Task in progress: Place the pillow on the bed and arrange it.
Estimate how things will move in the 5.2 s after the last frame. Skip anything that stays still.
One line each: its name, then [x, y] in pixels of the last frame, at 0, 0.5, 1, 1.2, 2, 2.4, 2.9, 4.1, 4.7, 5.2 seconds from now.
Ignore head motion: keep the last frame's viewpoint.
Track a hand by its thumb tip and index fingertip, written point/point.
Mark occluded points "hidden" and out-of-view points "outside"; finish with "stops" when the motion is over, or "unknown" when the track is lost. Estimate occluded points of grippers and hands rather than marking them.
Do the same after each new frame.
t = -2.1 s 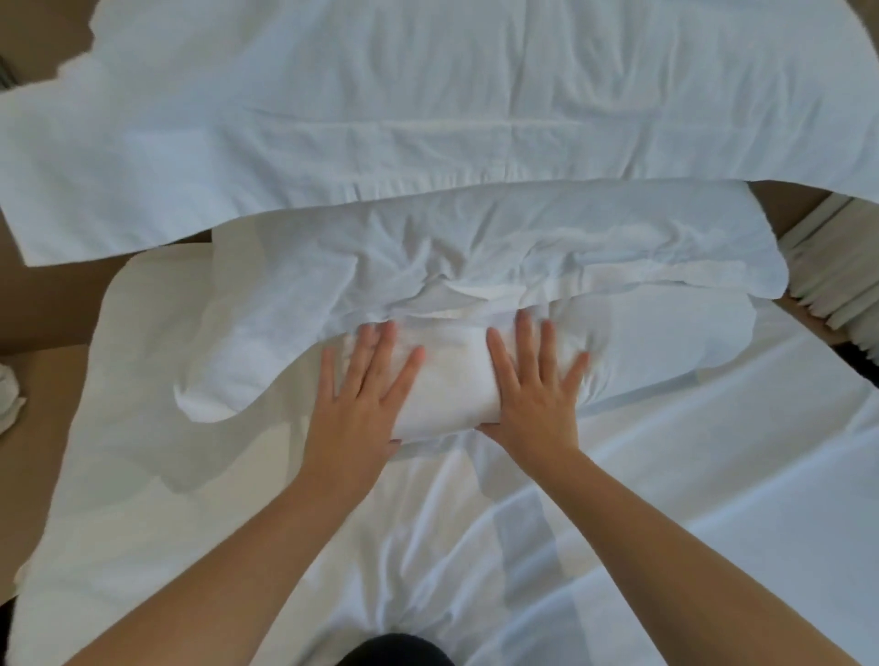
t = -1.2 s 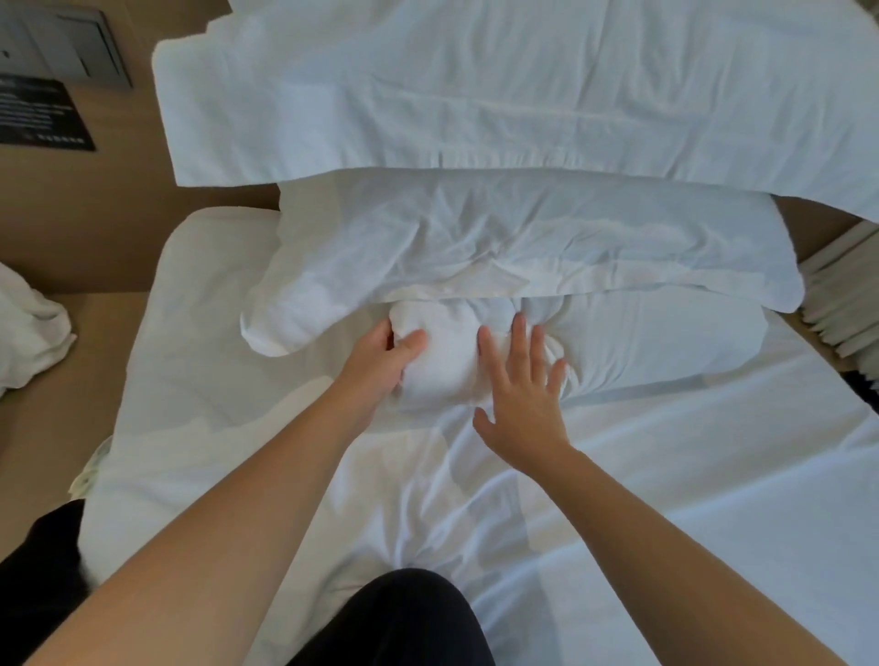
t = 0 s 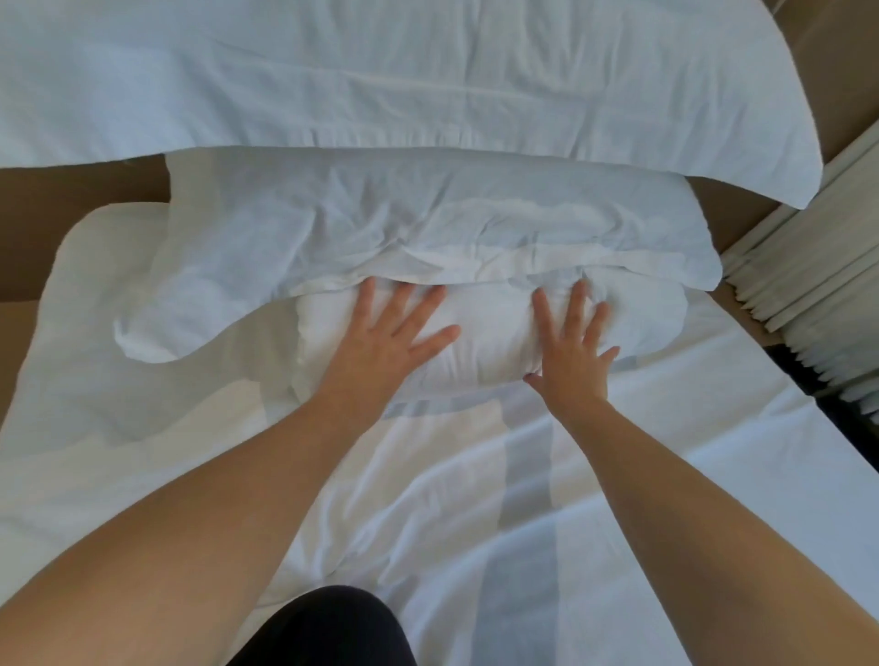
folded white duvet: [488, 334] [479, 340] [497, 305] [519, 287] [552, 317] [556, 322] [557, 340] [488, 337] [458, 361] [453, 336]
left hand: [403, 365]/[456, 317] [384, 386]/[445, 316] [587, 365]/[636, 348] [612, 360]/[655, 334] [663, 304]/[658, 277] [687, 300]/[675, 281] [648, 332]/[677, 309] [327, 432]/[311, 344] [316, 433]/[321, 405] [324, 397]/[325, 399]
right hand: [518, 377]/[548, 291] [598, 371]/[662, 316] [646, 394]/[663, 372] [644, 365]/[652, 344] [633, 343]/[631, 340] [635, 344]/[641, 338] [650, 338]/[650, 322] [517, 426]/[514, 413] [328, 314]/[325, 323] [313, 311]/[301, 305]

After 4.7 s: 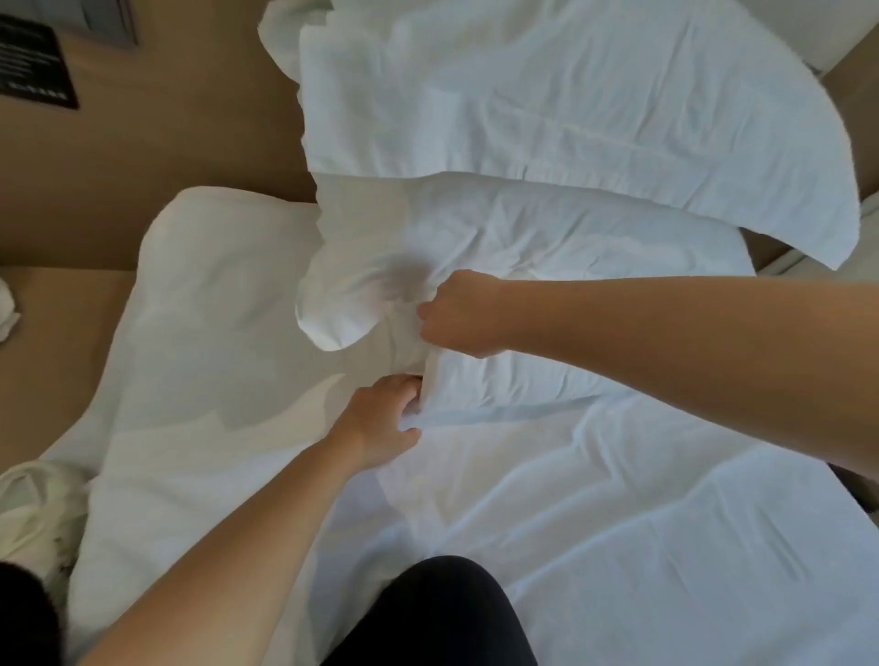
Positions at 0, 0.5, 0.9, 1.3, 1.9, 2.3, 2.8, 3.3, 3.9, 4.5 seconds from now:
folded white duvet: [549, 373] [553, 351] [543, 353] [578, 355] [569, 357] [585, 362] [587, 349] [630, 350] [549, 476] hidden
left hand: [420, 428]/[417, 403] [421, 395]/[415, 398] [426, 401]/[419, 399] [473, 337]/[461, 329] [438, 331]/[434, 343] [423, 367]/[422, 381] [455, 322]/[460, 327] [384, 306]/[384, 310] unknown
right hand: [460, 321]/[449, 328] [453, 317]/[434, 310] [419, 291]/[421, 307] [513, 360]/[506, 306] [503, 397]/[572, 329] [484, 406]/[533, 373] [588, 338]/[606, 360] [478, 347]/[519, 335] outside unknown

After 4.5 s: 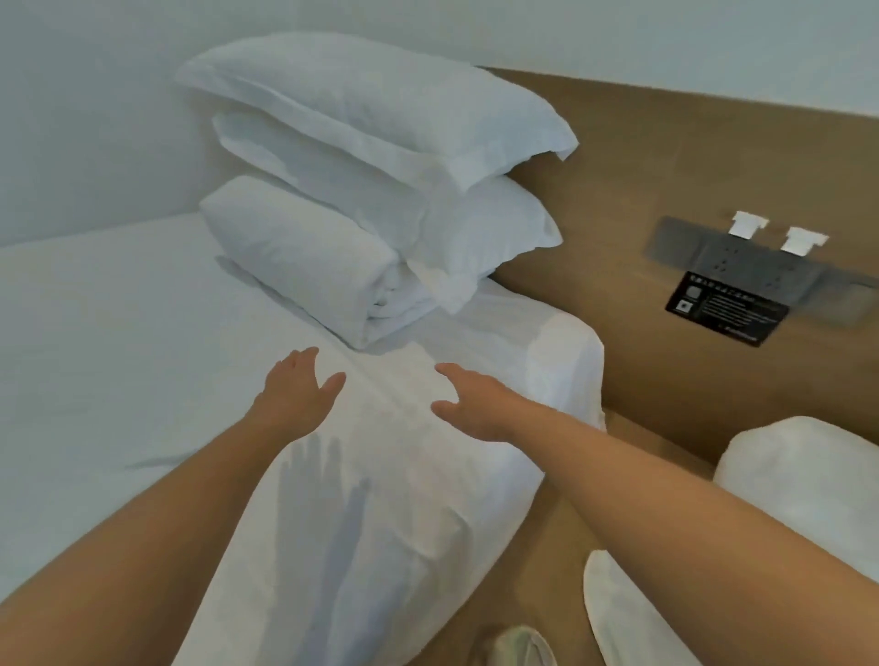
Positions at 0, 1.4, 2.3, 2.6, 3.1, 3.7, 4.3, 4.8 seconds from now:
folded white duvet: [316, 261] [304, 248] stops
left hand: [340, 371]/[312, 347] [324, 255]/[319, 265] [332, 250]/[312, 266] [334, 253]/[313, 268] [335, 258]/[312, 271] [329, 277]/[307, 275] [339, 272]/[314, 271] [330, 260]/[305, 260]
right hand: [433, 399]/[438, 358] [356, 266]/[364, 288] [363, 337]/[362, 323] [372, 357]/[357, 342] [363, 355]/[349, 343] [376, 281]/[376, 283] [365, 256]/[372, 268] [366, 260]/[375, 274]

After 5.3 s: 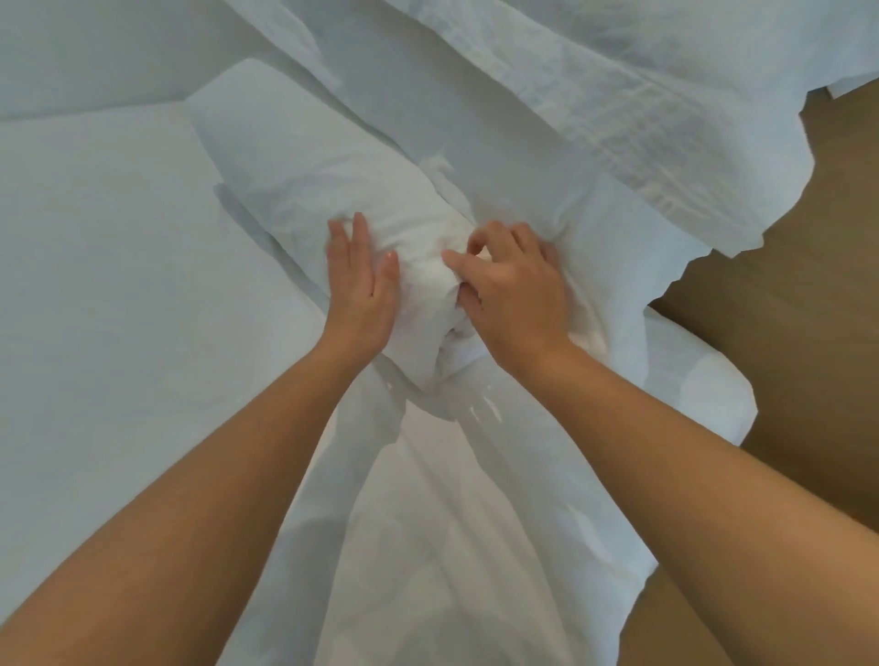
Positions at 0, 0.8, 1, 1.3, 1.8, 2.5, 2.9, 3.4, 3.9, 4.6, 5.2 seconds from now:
folded white duvet: [343, 213] [333, 220] [352, 234] [369, 229] [337, 188] [297, 155] [282, 153] [269, 149] [268, 155] [280, 167] [304, 181]
left hand: [386, 247]/[353, 213] [325, 246]/[301, 242] [310, 219]/[284, 218] [271, 186]/[251, 185] [213, 157]/[216, 142] [217, 153]/[233, 155] [198, 149]/[221, 155] [196, 152]/[222, 160] [186, 139]/[215, 161] [173, 155]/[207, 180] [181, 147]/[226, 181]
right hand: [466, 283]/[456, 263] [336, 213]/[326, 175] [299, 179]/[284, 148] [250, 128]/[235, 112] [197, 101]/[222, 105] [180, 97]/[201, 103] [177, 108]/[200, 115] [185, 126]/[218, 136] [171, 118]/[210, 136] [171, 125]/[208, 130] [175, 128]/[176, 136]

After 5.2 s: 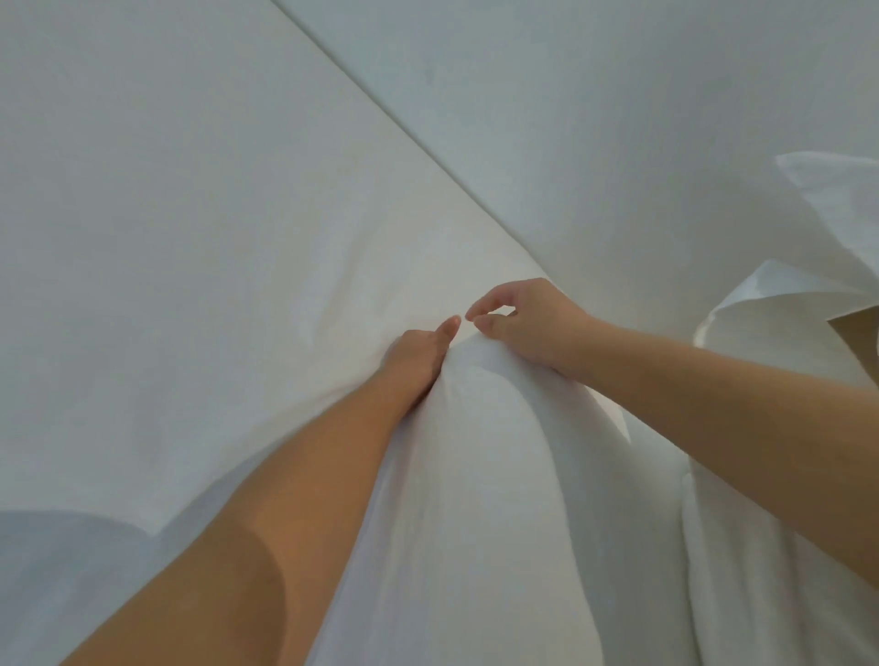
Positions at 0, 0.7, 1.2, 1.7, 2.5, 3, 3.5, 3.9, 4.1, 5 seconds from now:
folded white duvet: [508, 508] [512, 629] outside outside outside outside outside outside outside outside
left hand: [460, 312]/[451, 370] [439, 502]/[407, 441] outside/[374, 570] outside outside outside outside outside outside unknown
right hand: [476, 312]/[466, 317] [436, 409]/[410, 405] [438, 467]/[416, 446] outside outside unknown

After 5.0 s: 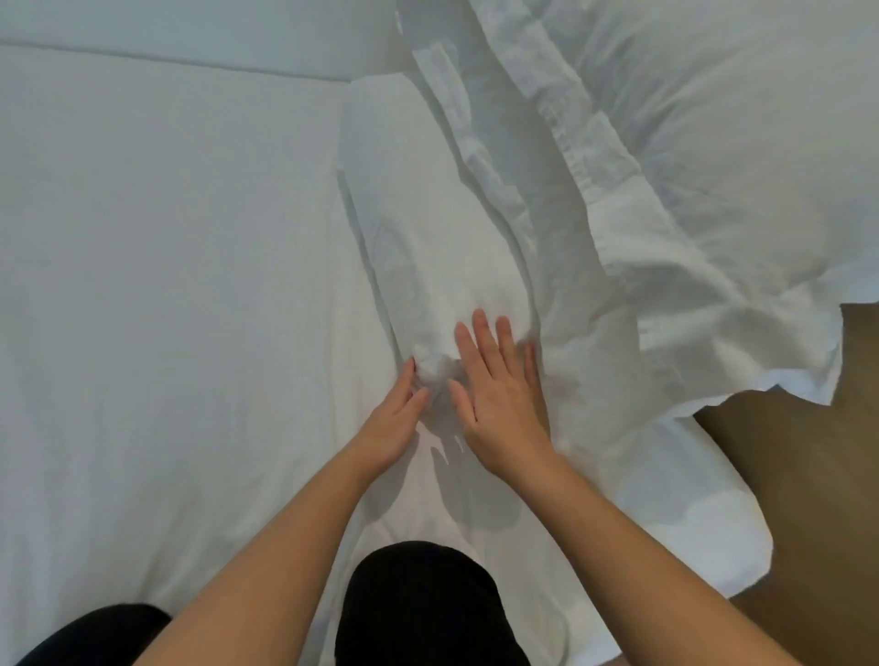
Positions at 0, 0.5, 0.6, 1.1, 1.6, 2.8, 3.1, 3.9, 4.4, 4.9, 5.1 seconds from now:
folded white duvet: [433, 233] [441, 248] [439, 245] [450, 251] [449, 250] [450, 246] [447, 240] [451, 224] [449, 220] [445, 225] [440, 221]
left hand: [426, 383]/[414, 355] [410, 365]/[429, 368] [407, 363]/[422, 364] [414, 320]/[424, 301] [419, 307]/[435, 290] [429, 305]/[441, 292] [426, 309]/[435, 293] [423, 310]/[417, 290] [412, 316]/[411, 299] [406, 321]/[418, 310] [410, 321]/[417, 313]
right hand: [456, 377]/[463, 322] [436, 434]/[431, 403] [434, 435]/[423, 390] [455, 399]/[442, 353] [437, 392]/[425, 341] [458, 385]/[441, 341] [460, 377]/[448, 351] [454, 373]/[441, 356] [439, 335]/[446, 372] [444, 320]/[425, 339] [460, 327]/[454, 327]

